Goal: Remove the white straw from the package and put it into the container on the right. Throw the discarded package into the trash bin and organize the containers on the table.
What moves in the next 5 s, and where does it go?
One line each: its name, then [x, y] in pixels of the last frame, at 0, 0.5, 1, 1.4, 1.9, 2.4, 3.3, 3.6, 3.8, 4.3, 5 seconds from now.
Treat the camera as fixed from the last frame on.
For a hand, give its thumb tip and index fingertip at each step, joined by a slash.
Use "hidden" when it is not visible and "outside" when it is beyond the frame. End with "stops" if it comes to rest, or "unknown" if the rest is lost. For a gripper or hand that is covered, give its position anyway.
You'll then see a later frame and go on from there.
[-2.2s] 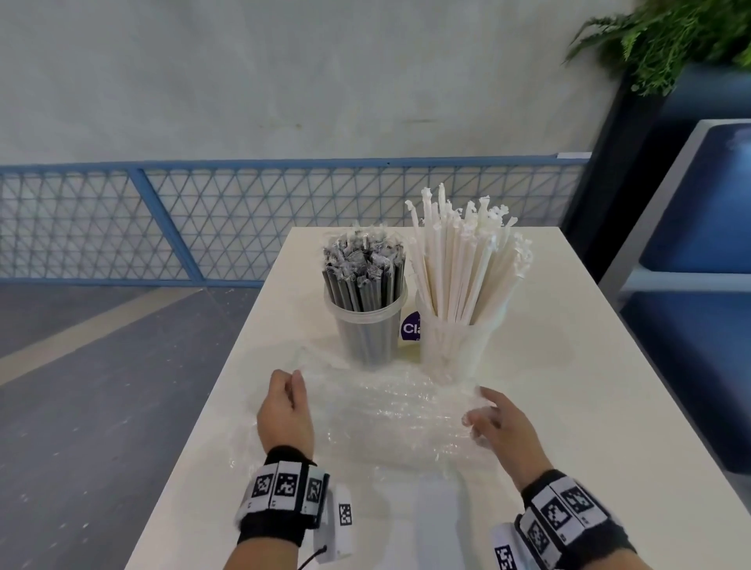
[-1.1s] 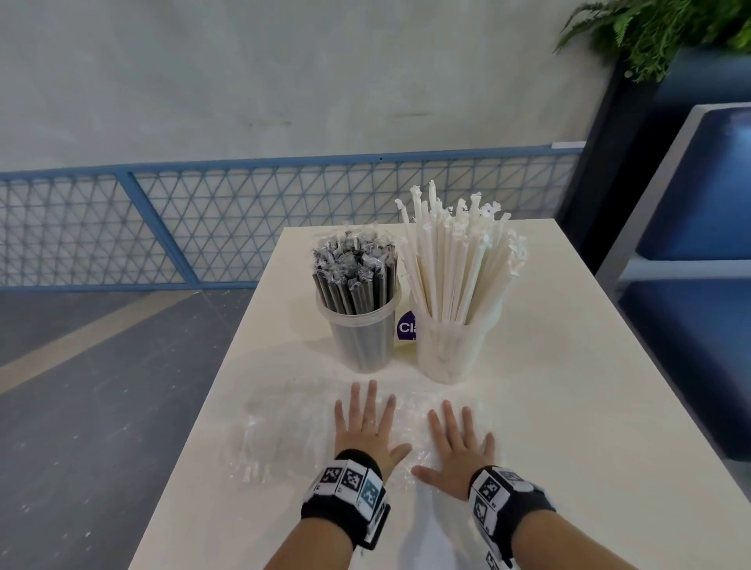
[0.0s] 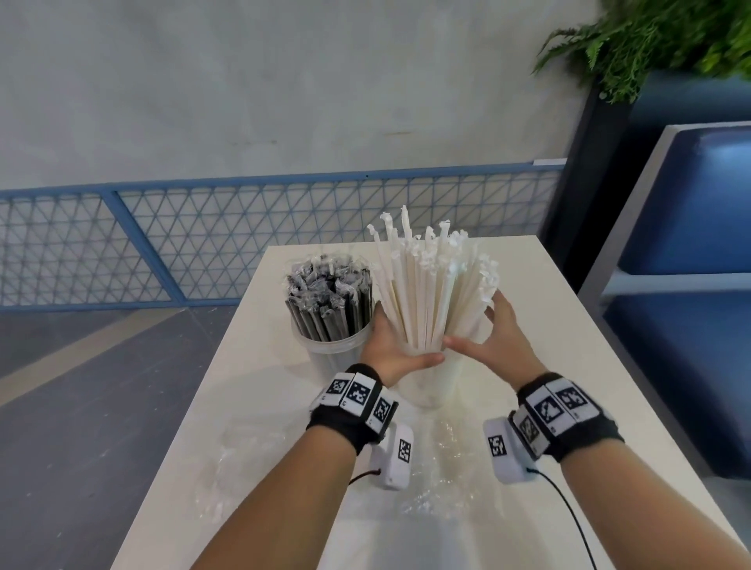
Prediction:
clear plastic package: [352, 476] [352, 476] [352, 476] [352, 476] [352, 476] [352, 476] [352, 476] [341, 489] [338, 499] [278, 399] [321, 382]
left hand: [445, 358]/[392, 304] [455, 336]/[419, 282] [463, 303]/[422, 215] [454, 316]/[428, 262] [457, 321]/[433, 248] [449, 321]/[423, 281] [361, 411]/[351, 373] [337, 458]/[335, 423] [345, 454]/[348, 449] [314, 433]/[240, 390] [314, 413]/[320, 384]
right hand: [441, 339]/[480, 286] [416, 320]/[439, 278] [426, 278]/[446, 226] [437, 281]/[433, 258] [429, 280]/[434, 252] [428, 306]/[439, 271] [391, 397]/[383, 371] [366, 461]/[364, 404] [357, 466]/[351, 432] [369, 400]/[364, 411] [398, 414]/[395, 380]

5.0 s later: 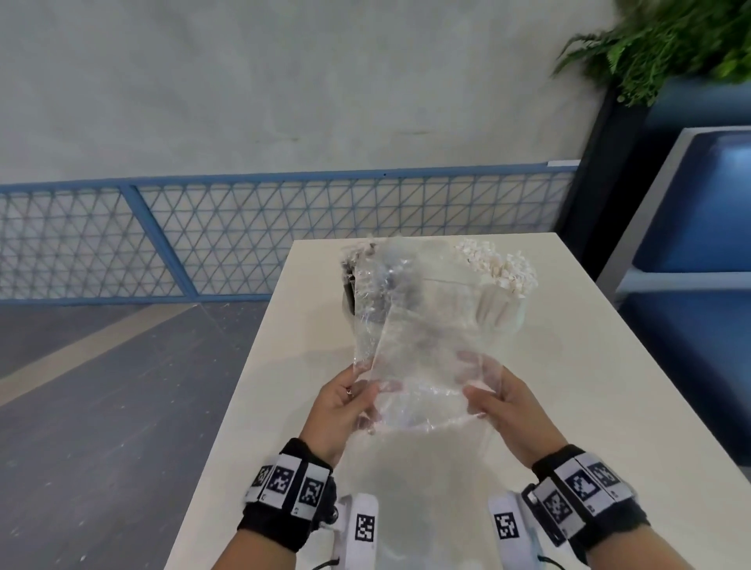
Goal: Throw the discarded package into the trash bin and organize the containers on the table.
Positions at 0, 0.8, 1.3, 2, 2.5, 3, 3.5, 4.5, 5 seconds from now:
clear plastic package: [417, 347] [456, 445] [504, 437] hidden hidden hidden hidden hidden hidden
left hand: [379, 387]/[382, 361] [425, 408]/[413, 392] [447, 413]/[443, 390] unknown
right hand: [461, 388]/[455, 357] [498, 403]/[500, 393] [511, 438]/[511, 386] unknown

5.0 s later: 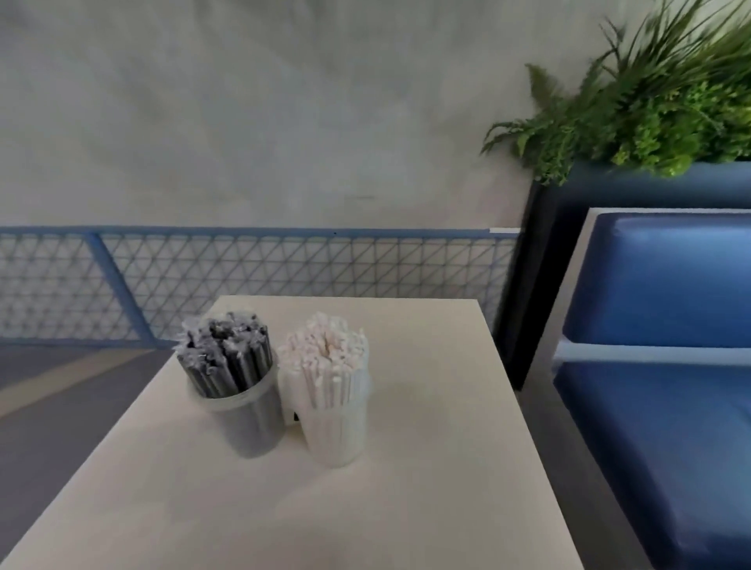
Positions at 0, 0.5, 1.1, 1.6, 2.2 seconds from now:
bunch of white wrapped straws: [325, 362] [325, 362] [325, 362] [345, 335] [355, 277]
clear container for white straws: [333, 431] [333, 431] [333, 431] [339, 401] [351, 332]
clear container of black straws: [238, 394] [238, 394] [238, 394] [269, 369] [295, 312]

